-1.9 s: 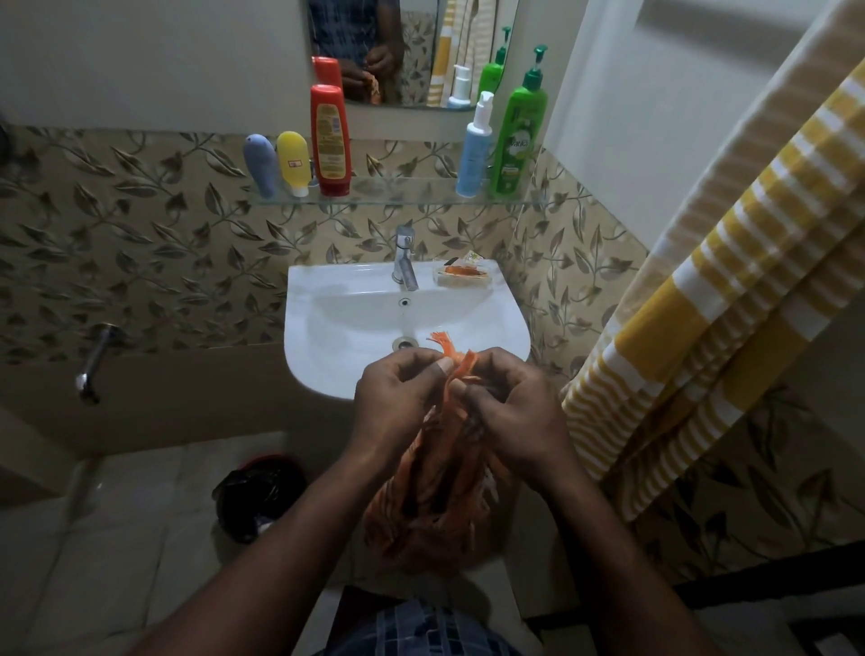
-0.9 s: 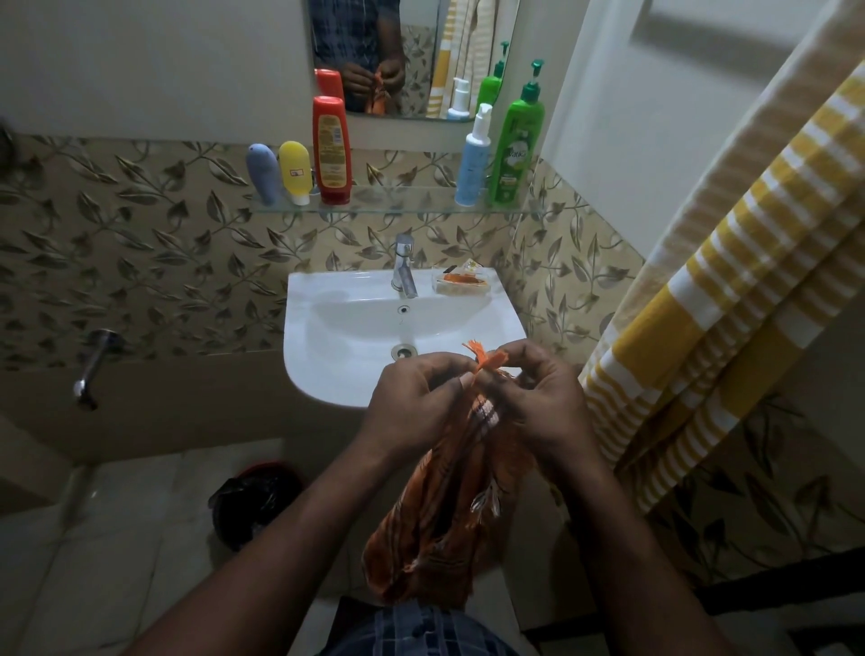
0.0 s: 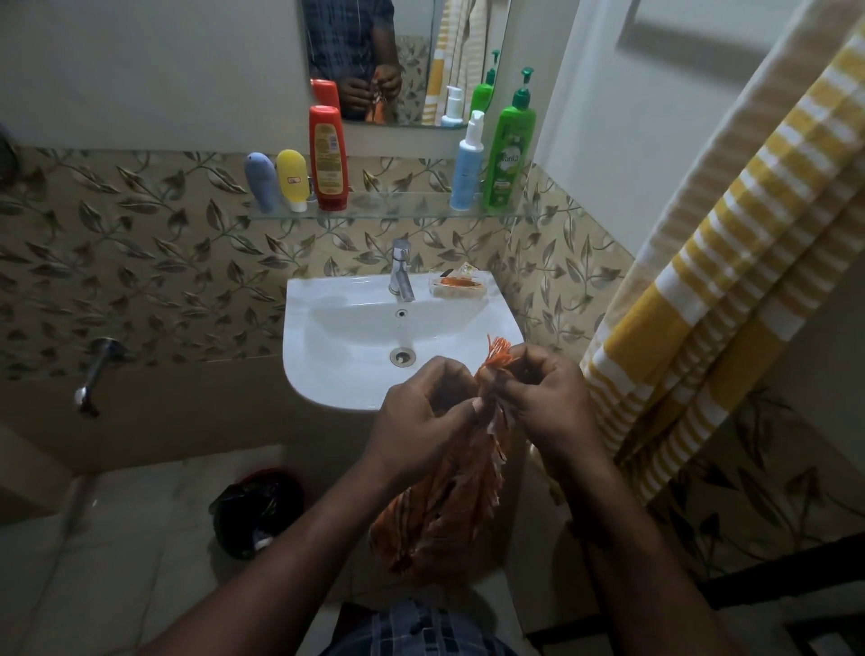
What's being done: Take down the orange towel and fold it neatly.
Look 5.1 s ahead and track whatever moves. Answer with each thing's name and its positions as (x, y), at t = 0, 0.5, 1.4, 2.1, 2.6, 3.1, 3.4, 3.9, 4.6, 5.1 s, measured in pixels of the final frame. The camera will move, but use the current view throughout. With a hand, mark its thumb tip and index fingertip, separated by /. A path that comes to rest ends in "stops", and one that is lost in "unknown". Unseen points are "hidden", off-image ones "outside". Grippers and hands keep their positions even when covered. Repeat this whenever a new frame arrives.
orange plaid towel: (446, 498) (454, 479) (463, 465) (474, 471) (496, 473) (482, 461) (463, 470) (424, 501) (466, 461) (466, 476)
left hand: (483, 400)/(473, 393) (444, 389)/(452, 383) (447, 393)/(449, 408) (487, 415)/(480, 408) (497, 410)/(491, 410) (464, 400)/(455, 405) (448, 389)/(449, 381) (442, 388)/(435, 384) (448, 417)/(453, 394) (479, 407)/(470, 395)
right hand: (485, 371)/(489, 370) (519, 354)/(518, 343) (517, 331)/(516, 321) (524, 334)/(524, 326) (528, 334)/(532, 328) (543, 335)/(548, 332) (527, 356)/(521, 319) (457, 395)/(447, 391) (510, 348)/(505, 343) (508, 344)/(501, 339)

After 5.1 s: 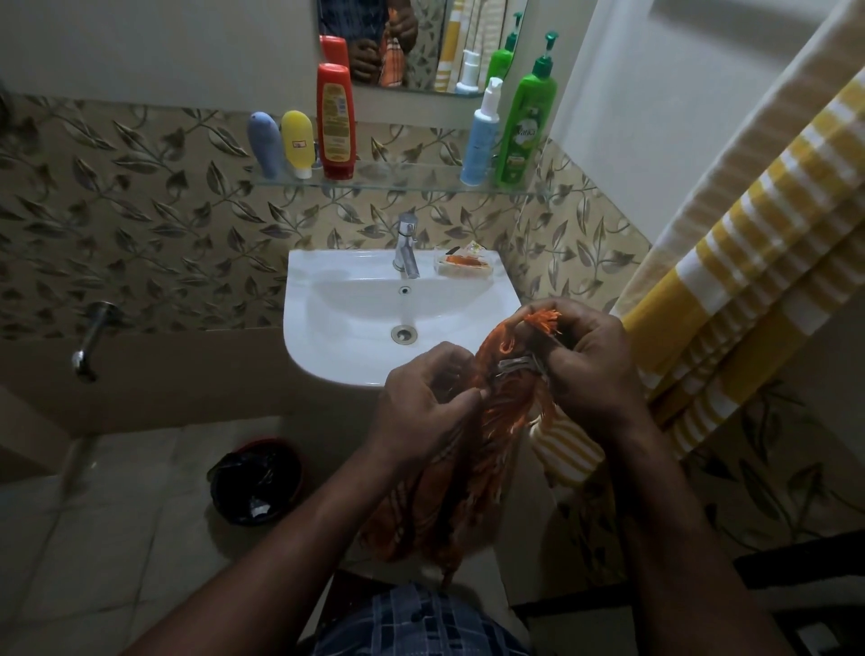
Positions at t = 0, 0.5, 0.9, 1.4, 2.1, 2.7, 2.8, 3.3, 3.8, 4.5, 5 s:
orange plaid towel: (470, 457) (479, 448) (465, 439) (466, 430) (461, 451) (435, 488) (435, 488) (447, 471) (411, 488) (421, 427) (465, 412)
left hand: (486, 388)/(477, 376) (466, 419)/(449, 436) (438, 379)/(429, 388) (425, 367)/(423, 357) (413, 374)/(413, 388) (455, 396)/(451, 379) (451, 401)/(443, 386) (442, 417)/(435, 411) (451, 421)/(445, 413) (356, 504)/(347, 469) (485, 354)/(483, 341)
right hand: (519, 326)/(513, 320) (546, 317)/(541, 309) (571, 314)/(568, 306) (574, 324)/(571, 315) (560, 380)/(543, 365) (494, 412)/(468, 395) (490, 413)/(467, 397) (510, 391)/(488, 375) (480, 385)/(455, 371) (525, 365)/(501, 338) (519, 345)/(495, 327)

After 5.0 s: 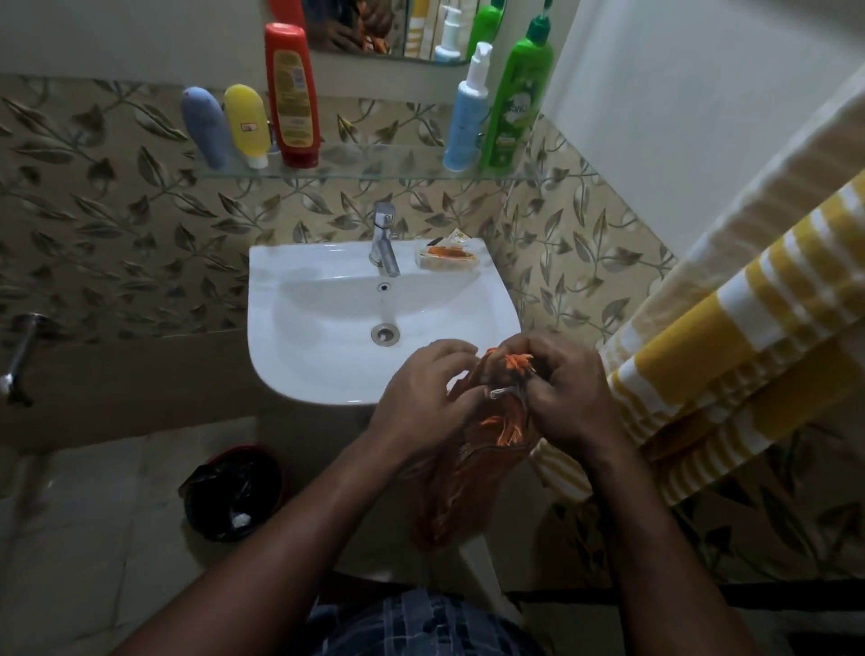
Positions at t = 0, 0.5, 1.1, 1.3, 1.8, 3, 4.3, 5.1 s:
orange plaid towel: (466, 457) (475, 430) (428, 410) (417, 403) (418, 420) (431, 464) (455, 436) (444, 437)
left hand: (487, 387)/(482, 368) (496, 374)/(468, 388) (443, 349)/(425, 356) (435, 348)/(414, 347) (425, 344)/(421, 347) (464, 366)/(462, 361) (459, 368)/(451, 374) (433, 354)/(439, 363)
right hand: (525, 375)/(498, 357) (537, 360)/(509, 344) (508, 342)/(479, 328) (504, 335)/(477, 321) (511, 339)/(482, 326) (495, 392)/(473, 383) (559, 369)/(536, 354) (535, 386)/(505, 372)

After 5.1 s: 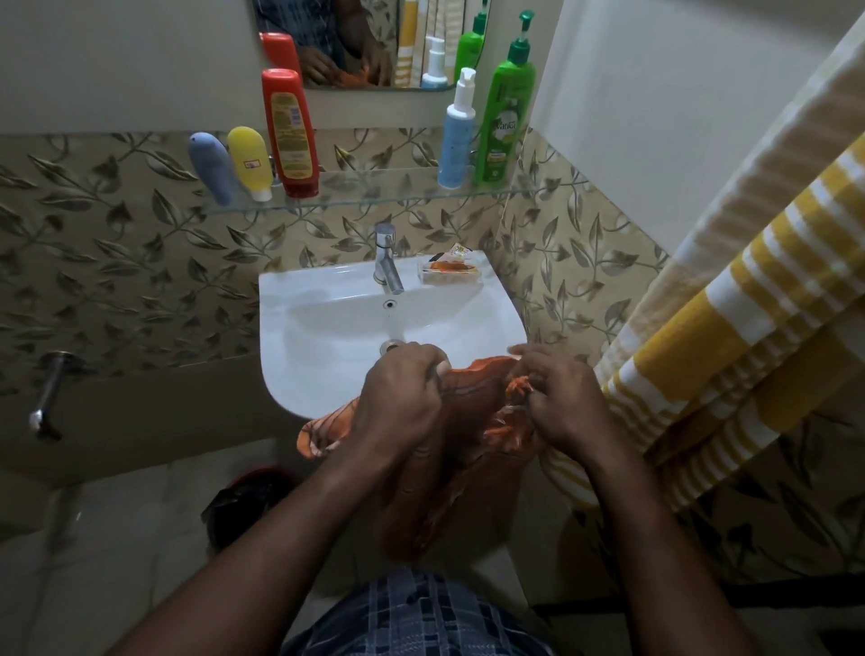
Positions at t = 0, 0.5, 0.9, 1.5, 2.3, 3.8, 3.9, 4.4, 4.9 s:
orange plaid towel: (453, 446) (428, 481) (463, 472) (466, 465) (457, 455) (453, 459) (457, 454) (458, 457) (441, 467)
left hand: (436, 366)/(443, 375) (460, 397)/(449, 380) (417, 416)/(443, 405) (471, 421)/(461, 399) (431, 390)/(415, 400) (392, 433)/(365, 440) (399, 426)/(383, 426) (445, 407)/(431, 384) (387, 375)/(384, 365)
right hand: (540, 391)/(509, 380) (509, 398)/(485, 389) (535, 390)/(508, 377) (554, 372)/(527, 360) (556, 378)/(535, 369) (508, 381)/(484, 373) (508, 379)/(487, 372) (513, 373)/(484, 365) (515, 383)/(490, 378)

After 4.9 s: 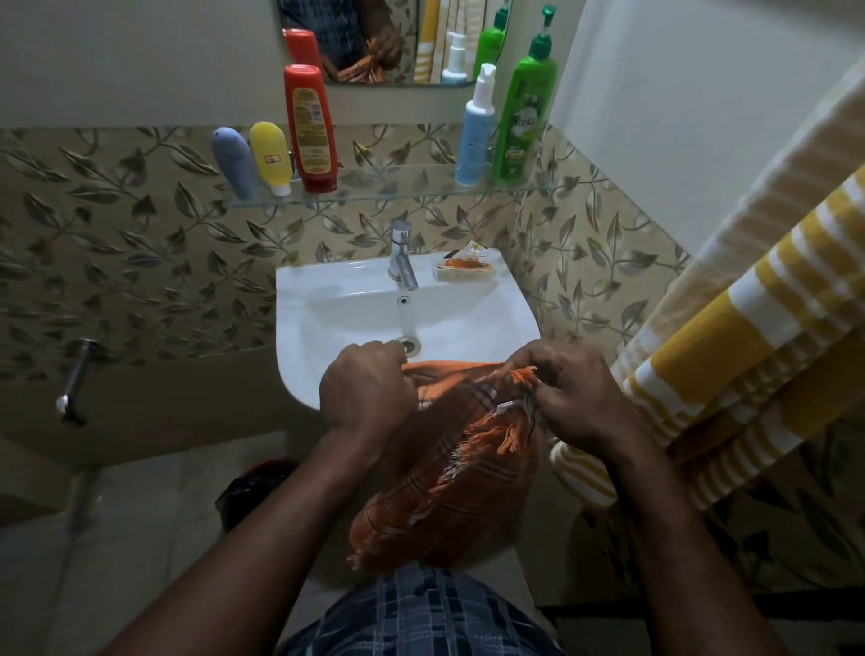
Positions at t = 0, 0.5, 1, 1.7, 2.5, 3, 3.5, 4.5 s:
orange plaid towel: (453, 463) (459, 442) (462, 440) (466, 450) (468, 441) (450, 437) (447, 449) (476, 487)
left hand: (401, 370)/(398, 360) (399, 389)/(405, 370) (414, 389)/(414, 392) (435, 384)/(419, 381) (409, 370)/(415, 360) (406, 336)/(403, 342) (371, 344)/(370, 356) (452, 442)/(476, 438)
right hand: (529, 381)/(504, 375) (545, 383)/(520, 375) (552, 381)/(523, 368) (561, 379)/(539, 369) (558, 368)/(536, 359) (554, 366)/(531, 354) (581, 383)/(566, 373) (502, 408)/(499, 399)

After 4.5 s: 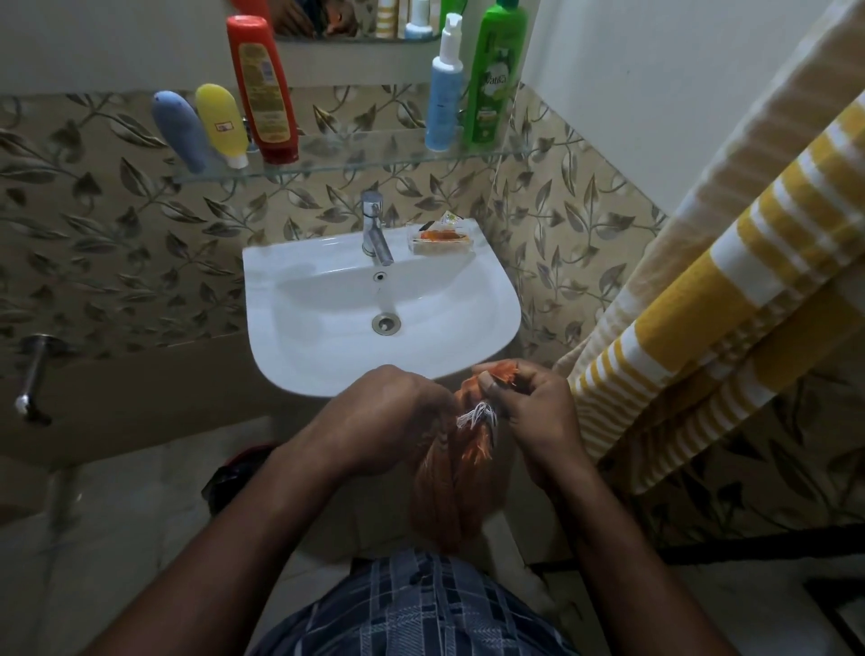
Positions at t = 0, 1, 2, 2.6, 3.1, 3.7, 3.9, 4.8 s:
orange plaid towel: (459, 460) (430, 469) (438, 468) (474, 447) (482, 385) (450, 373) stops
left hand: (433, 418)/(458, 411) (452, 397)/(448, 391) (447, 383)/(446, 381) (463, 415)/(451, 395) (397, 374)/(396, 376) (356, 337)/(349, 350) (356, 332)/(351, 336) (361, 323)/(349, 323)
right hand: (483, 380)/(479, 371) (457, 383)/(457, 378) (458, 390)/(454, 382) (495, 327)/(494, 324) (588, 248)/(587, 252) (584, 247)/(581, 244) (588, 246)/(587, 238) (575, 235)/(566, 241)

